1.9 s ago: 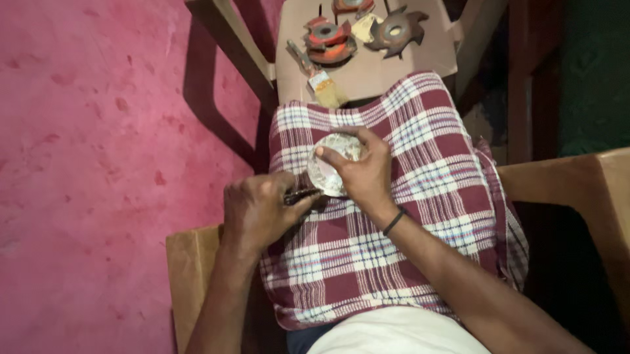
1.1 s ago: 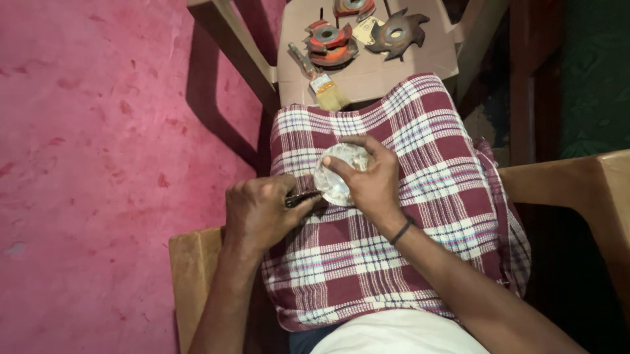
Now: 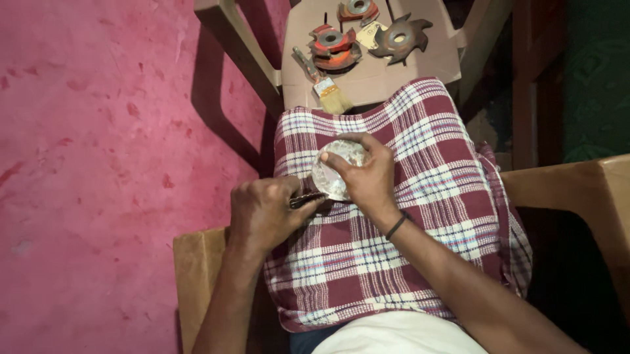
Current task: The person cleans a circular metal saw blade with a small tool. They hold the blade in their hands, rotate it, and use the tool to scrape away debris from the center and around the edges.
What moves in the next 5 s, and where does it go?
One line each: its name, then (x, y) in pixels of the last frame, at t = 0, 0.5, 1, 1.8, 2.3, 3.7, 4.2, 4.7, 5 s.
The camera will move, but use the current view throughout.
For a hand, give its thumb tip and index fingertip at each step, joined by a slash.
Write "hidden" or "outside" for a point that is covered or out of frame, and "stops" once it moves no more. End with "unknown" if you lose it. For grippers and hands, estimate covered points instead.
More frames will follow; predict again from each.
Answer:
round silver sharpening disc: (342, 170) (346, 175) (341, 169) (345, 173) (342, 168) (381, 157) (368, 167) (362, 178) (357, 187)
left hand: (319, 204)/(294, 201) (316, 202)/(293, 199) (319, 203)/(293, 198) (319, 201)/(292, 196) (323, 204)/(294, 196) (320, 200)/(295, 191) (314, 199)/(303, 180) (313, 200)/(303, 183) (308, 201)/(297, 189)
right hand: (324, 158)/(336, 140) (328, 162)/(340, 145) (323, 156)/(334, 140) (328, 160)/(339, 141) (324, 153)/(337, 135) (371, 141)/(385, 127) (354, 152)/(361, 133) (344, 169)/(348, 149) (335, 185)/(338, 162)

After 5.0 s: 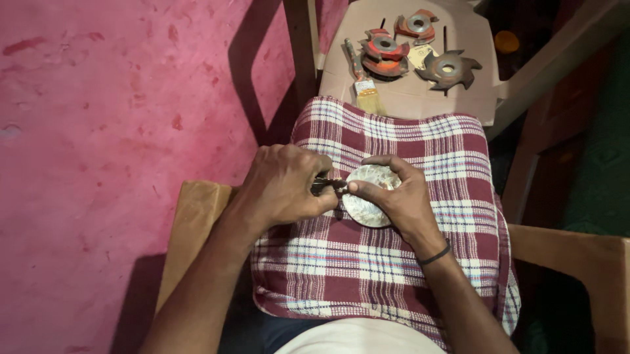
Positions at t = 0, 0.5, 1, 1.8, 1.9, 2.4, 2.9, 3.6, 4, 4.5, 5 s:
fine-toothed circular saw blade: (319, 185) (319, 185) (319, 186) (322, 190) (329, 191) (345, 196) (336, 188) (323, 176) (325, 177) (329, 175) (324, 176)
left hand: (328, 193)/(319, 178) (328, 193)/(330, 178) (328, 195)/(328, 174) (329, 198)/(329, 181) (333, 202)/(325, 191) (342, 206)/(328, 194) (340, 200)/(325, 188) (341, 188)/(331, 168) (327, 184)/(328, 169) (336, 181)/(334, 170) (335, 187)/(328, 172)

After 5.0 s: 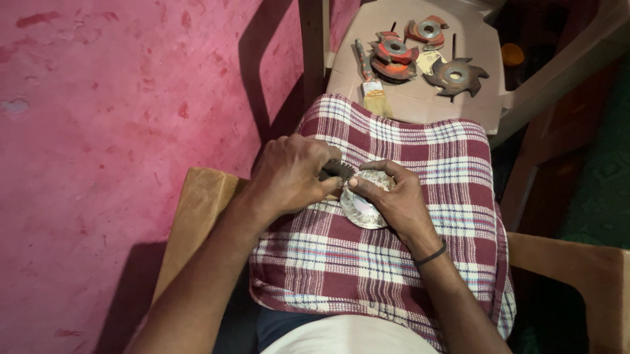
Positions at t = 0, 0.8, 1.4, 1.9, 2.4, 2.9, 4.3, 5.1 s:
round silver sharpening disc: (370, 199) (368, 200) (369, 199) (386, 183) (378, 188) (373, 181) (389, 186) (391, 189)
fine-toothed circular saw blade: (329, 171) (326, 172) (323, 175) (320, 181) (323, 174) (322, 177) (311, 171) (301, 171)
left hand: (340, 183)/(333, 167) (338, 182)/(325, 168) (344, 184)/(331, 169) (340, 190)/(317, 175) (347, 185)/(318, 170) (346, 186)/(322, 172) (330, 173)/(307, 164) (325, 165)/(311, 153)
right hand: (353, 182)/(359, 172) (352, 183)/(359, 172) (351, 183)/(358, 170) (374, 167)/(389, 151) (365, 172)/(379, 155) (365, 165)/(380, 150) (388, 170)/(399, 159) (390, 170)/(395, 159)

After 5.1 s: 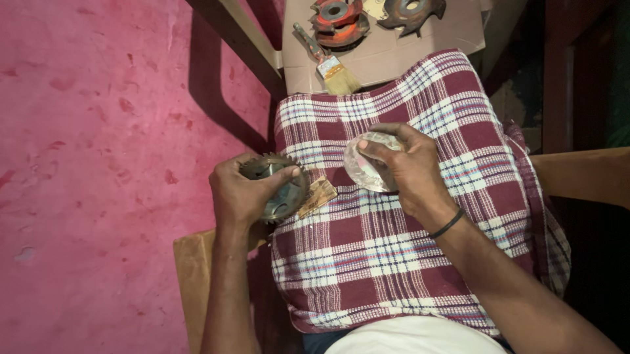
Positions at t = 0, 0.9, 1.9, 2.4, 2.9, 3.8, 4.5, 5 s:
round silver sharpening disc: (375, 162) (341, 208) (362, 161) (356, 160) (353, 162) (348, 154) (354, 167) (350, 160)
fine-toothed circular saw blade: (274, 188) (271, 191) (283, 177) (289, 185) stops
left hand: (294, 172)/(278, 166) (285, 167)/(272, 170) (304, 175)/(279, 170) (316, 182)/(283, 181) (317, 185)/(285, 182) (317, 186)/(279, 186) (317, 188)/(282, 187) (317, 185)/(286, 181)
right hand: (363, 145)/(368, 129) (318, 206)/(302, 159) (346, 154)/(344, 127) (336, 150)/(343, 128) (334, 150)/(343, 128) (330, 143)/(342, 124) (334, 154)/(346, 131) (335, 145)/(344, 124)

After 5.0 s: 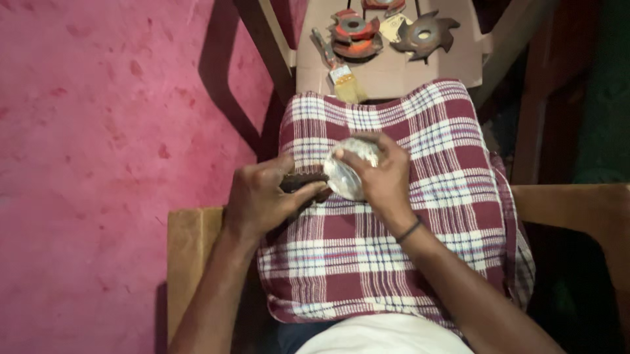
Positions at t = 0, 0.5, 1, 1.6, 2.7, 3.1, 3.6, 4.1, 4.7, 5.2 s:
left hand: (323, 186)/(294, 178) (324, 186)/(291, 181) (321, 186)/(297, 176) (324, 185)/(296, 174) (319, 186)/(291, 182) (321, 185)/(291, 183) (326, 188)/(292, 185) stops

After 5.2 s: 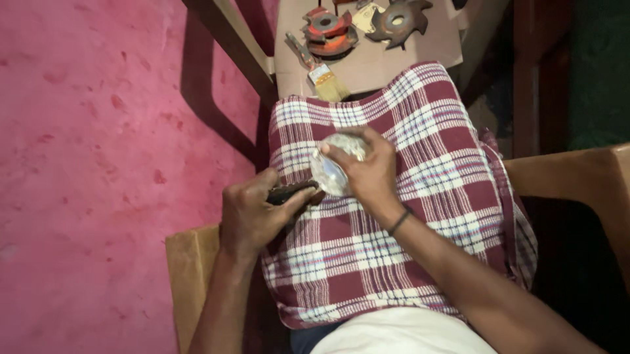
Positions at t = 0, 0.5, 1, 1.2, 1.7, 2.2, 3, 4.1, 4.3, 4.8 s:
round silver sharpening disc: (341, 164) (339, 168) (361, 160) (361, 160) (350, 173) (347, 176) (349, 174) (348, 169) (346, 166) (344, 163)
left hand: (309, 190)/(274, 197) (307, 190)/(276, 195) (309, 193)/(274, 199) (305, 195)/(275, 200) (309, 191)/(273, 199) (312, 191)/(281, 188) (313, 190)/(277, 188) (311, 188)/(278, 186) stops
right hand: (328, 151)/(340, 136) (325, 153)/(336, 135) (348, 147)/(361, 127) (346, 147)/(361, 126) (333, 164)/(344, 145) (326, 164)/(338, 142) (329, 161)/(342, 141) (329, 157)/(341, 137) (330, 152)/(341, 135) (328, 150)/(341, 132)

